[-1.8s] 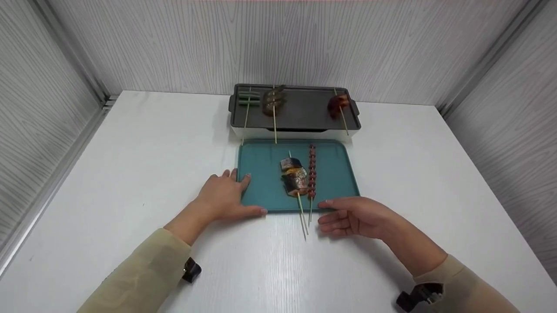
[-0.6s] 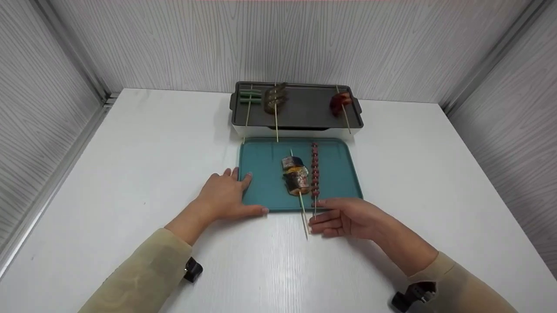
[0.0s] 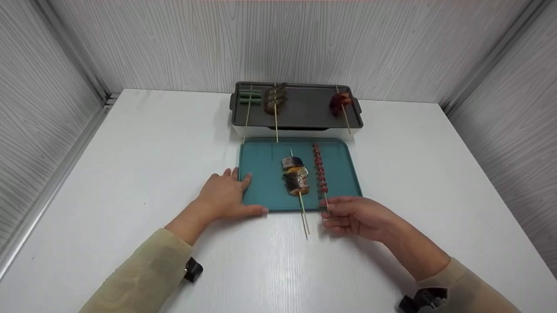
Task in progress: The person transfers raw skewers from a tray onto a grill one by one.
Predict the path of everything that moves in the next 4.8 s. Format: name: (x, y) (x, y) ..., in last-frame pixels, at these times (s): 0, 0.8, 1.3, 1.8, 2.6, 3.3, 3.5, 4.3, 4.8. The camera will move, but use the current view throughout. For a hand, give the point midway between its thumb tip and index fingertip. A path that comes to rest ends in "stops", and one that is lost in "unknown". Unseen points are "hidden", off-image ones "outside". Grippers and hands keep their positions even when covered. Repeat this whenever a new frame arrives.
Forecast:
red sausage skewer: (320, 170) (323, 169) (327, 162) (335, 137) (327, 108) (323, 102) (322, 102) (324, 104) (319, 108)
right hand: (321, 202) (328, 200) (336, 198) (343, 178) (328, 137) (322, 126) (322, 125) (324, 129) (323, 133)

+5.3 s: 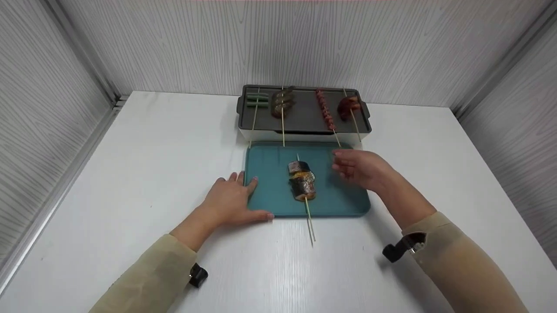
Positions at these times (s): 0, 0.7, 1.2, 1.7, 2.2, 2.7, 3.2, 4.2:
fish chunk skewer: (302, 182) (302, 182) (302, 182) (302, 182) (302, 181) (302, 181) (310, 168) (314, 100)
right hand: (331, 150) (327, 189) (321, 213) (309, 221) (306, 222) (308, 222) (318, 210) (315, 135)

